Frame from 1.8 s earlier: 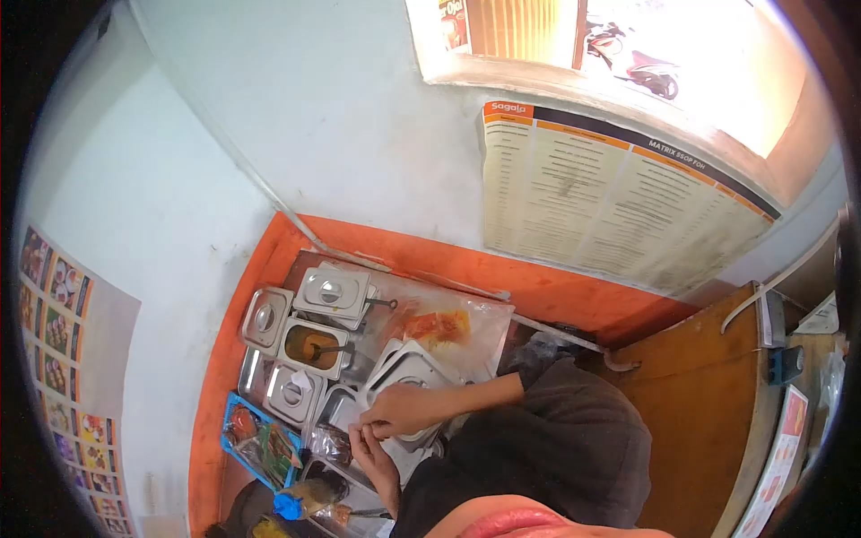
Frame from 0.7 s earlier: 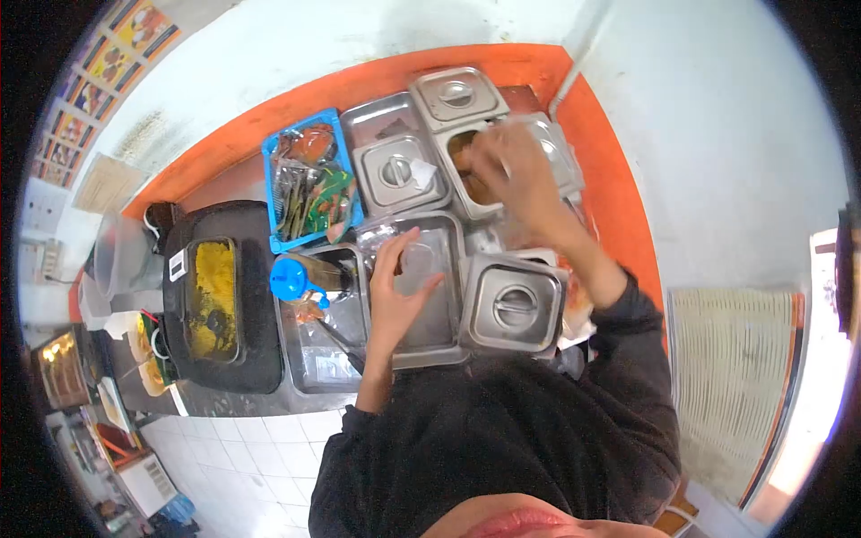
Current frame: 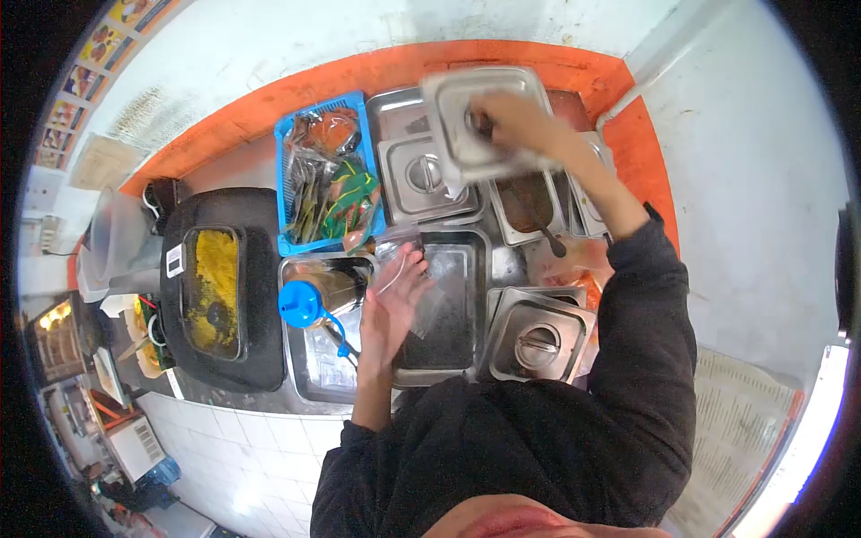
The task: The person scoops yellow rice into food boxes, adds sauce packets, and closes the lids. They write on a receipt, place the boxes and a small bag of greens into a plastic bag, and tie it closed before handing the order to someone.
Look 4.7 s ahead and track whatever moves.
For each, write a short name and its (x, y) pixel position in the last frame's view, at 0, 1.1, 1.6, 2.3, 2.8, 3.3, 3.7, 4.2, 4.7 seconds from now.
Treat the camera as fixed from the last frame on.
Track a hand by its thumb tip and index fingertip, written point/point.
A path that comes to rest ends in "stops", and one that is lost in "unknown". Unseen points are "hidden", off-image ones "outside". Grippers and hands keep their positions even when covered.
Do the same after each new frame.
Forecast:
small clear plastic sauce bag: (397, 262) (476, 211) (415, 216) (438, 208) (469, 218) (450, 70) (472, 73) (486, 69) (494, 73)
square steel pan lid: (487, 124) (517, 196) stops
left hand: (365, 289)/(403, 249) (477, 216)/(488, 210) (410, 216)/(434, 215) (448, 218)/(454, 205) (476, 231)/(485, 216) (438, 49)/(447, 60) (461, 52)/(472, 59) (466, 47)/(482, 52) (473, 50)/(491, 57)
right hand: (495, 128)/(479, 113) (536, 120)/(535, 105) (537, 103)/(532, 99) (534, 103)/(527, 99) (527, 102)/(517, 99) (541, 117)/(538, 116) (551, 111)/(541, 108) (558, 114)/(544, 107) (556, 125)/(540, 115)

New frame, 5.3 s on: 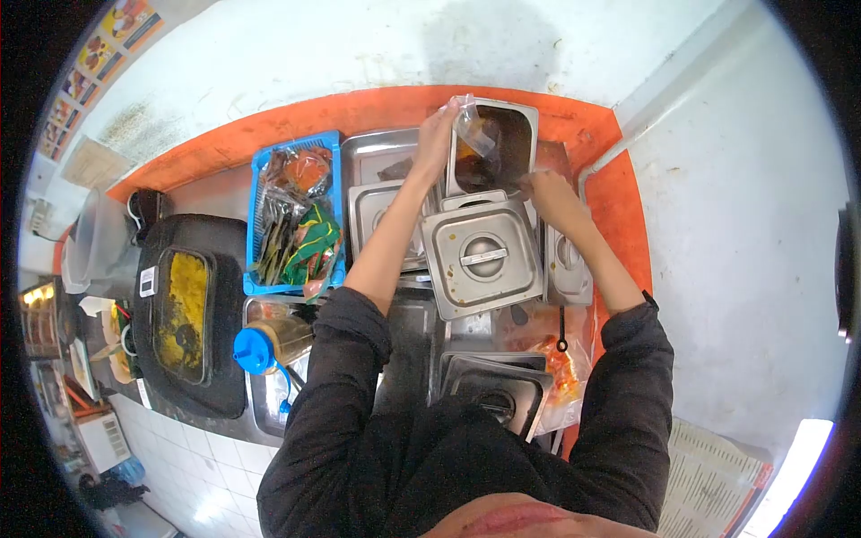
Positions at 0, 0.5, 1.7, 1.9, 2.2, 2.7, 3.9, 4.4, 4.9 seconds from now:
small clear plastic sauce bag: (474, 129) (465, 125) (472, 134) (475, 136) (475, 136) (473, 135) (456, 143) (477, 191) (363, 480)
black sauce ladle: (503, 180) (494, 161) (528, 136) (524, 128) (514, 131) (514, 127) hidden hidden hidden
left hand: (451, 100)/(471, 103) (441, 98)/(462, 98) (492, 146)/(469, 119) (499, 149)/(474, 123) (500, 146)/(475, 122) (497, 147)/(476, 125) (477, 148)/(459, 127) (491, 225)/(451, 184) (322, 537)/(321, 516)
right hand: (532, 188)/(522, 180) (511, 171)/(501, 165) (556, 180)/(548, 166) (558, 175)/(547, 157) (551, 180)/(543, 162) (554, 180)/(546, 155) (532, 165)/(527, 152) (508, 193)/(516, 177) (421, 434)/(422, 418)

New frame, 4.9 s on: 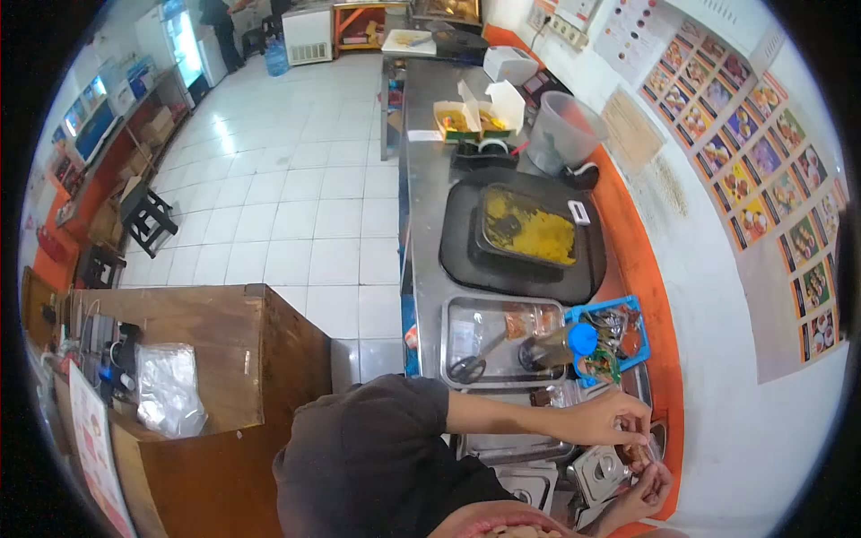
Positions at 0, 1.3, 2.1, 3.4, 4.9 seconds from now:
small clear plastic sauce bag: (638, 451) (250, 176) (312, 81) (484, 66) hidden
left hand: (643, 442)/(640, 437) (247, 173)/(242, 166) (307, 82)/(298, 77) (479, 62)/(482, 58) (485, 75)/(489, 80)
right hand: (655, 465)/(655, 464) (257, 174)/(261, 171) (318, 78)/(322, 77) (479, 123)/(480, 122) (505, 111)/(508, 114)

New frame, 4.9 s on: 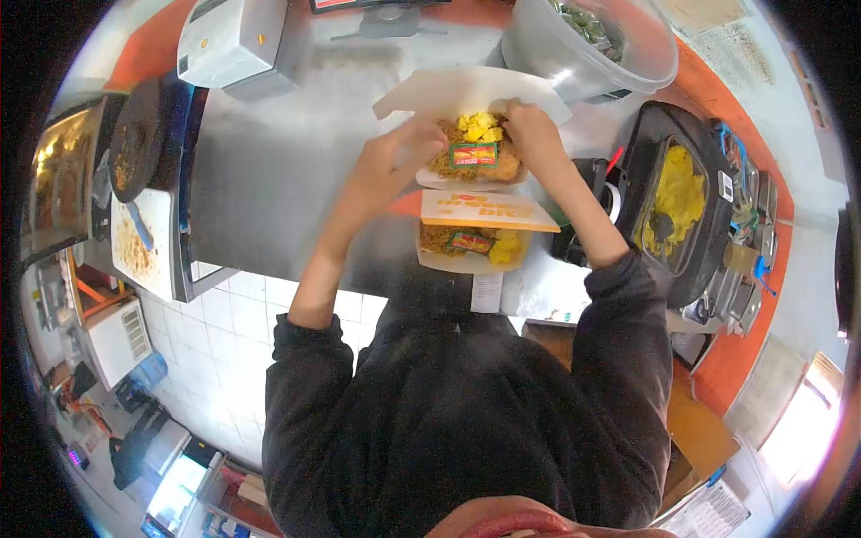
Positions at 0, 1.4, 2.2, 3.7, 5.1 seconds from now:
red pen: (615, 160) (615, 160) (615, 160) (615, 160) (513, 303)
left hand: (442, 149)/(439, 133) (446, 251)/(455, 215) (459, 274)/(485, 244) (463, 271)/(478, 240) (477, 291)/(478, 266)
right hand: (508, 118)/(512, 113) (515, 246)/(529, 210) (506, 270)/(500, 243) (482, 268)/(495, 242) (497, 285)/(504, 285)

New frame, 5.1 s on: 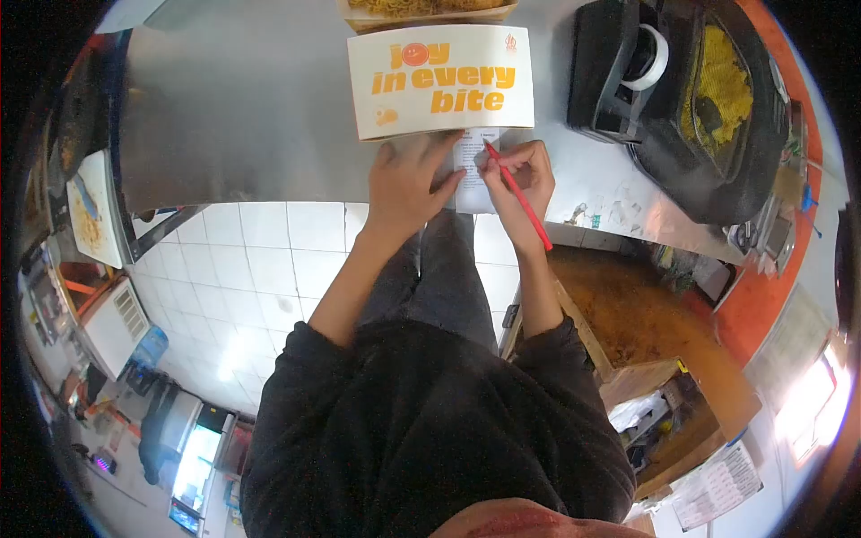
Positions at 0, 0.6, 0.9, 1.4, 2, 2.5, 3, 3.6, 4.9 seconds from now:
red pen: (518, 195) (511, 195) (527, 192) (523, 189) (524, 191) (525, 193) (524, 212) (514, 215) (524, 218)
right hand: (490, 164)/(502, 164) (493, 162)/(505, 170) (495, 163)/(512, 173) (487, 165)/(501, 172) (490, 169)/(505, 177) (489, 174)/(504, 180) (489, 187)/(504, 195) (481, 189)/(495, 196) (494, 196)/(509, 202)

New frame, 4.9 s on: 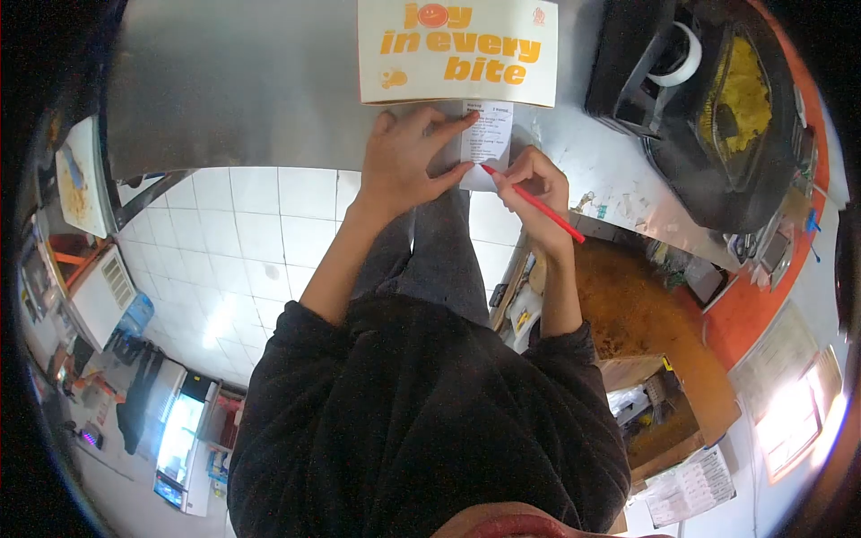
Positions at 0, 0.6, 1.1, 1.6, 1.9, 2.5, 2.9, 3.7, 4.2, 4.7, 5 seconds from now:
white printed food box: hidden outside outside outside (466, 37) (474, 30) (479, 30) stops
red pen: (533, 202) (734, 48) (708, 17) stops
left hand: (466, 167)/(475, 119) outside outside outside outside (428, 49)/outside (336, 12)/(346, 12) (438, 123)/outside (453, 120)/(524, 11) (462, 116)/(525, 32) (460, 117)/(529, 36)
right hand: (503, 176)/(519, 183) (697, 5)/(699, 7) outside outside (617, 41)/(593, 35) (652, 43)/(669, 21) (623, 14)/(607, 36) (543, 115)/(535, 3) (555, 116)/(521, 47) (686, 126)/(658, 118) (644, 149)/(632, 151)

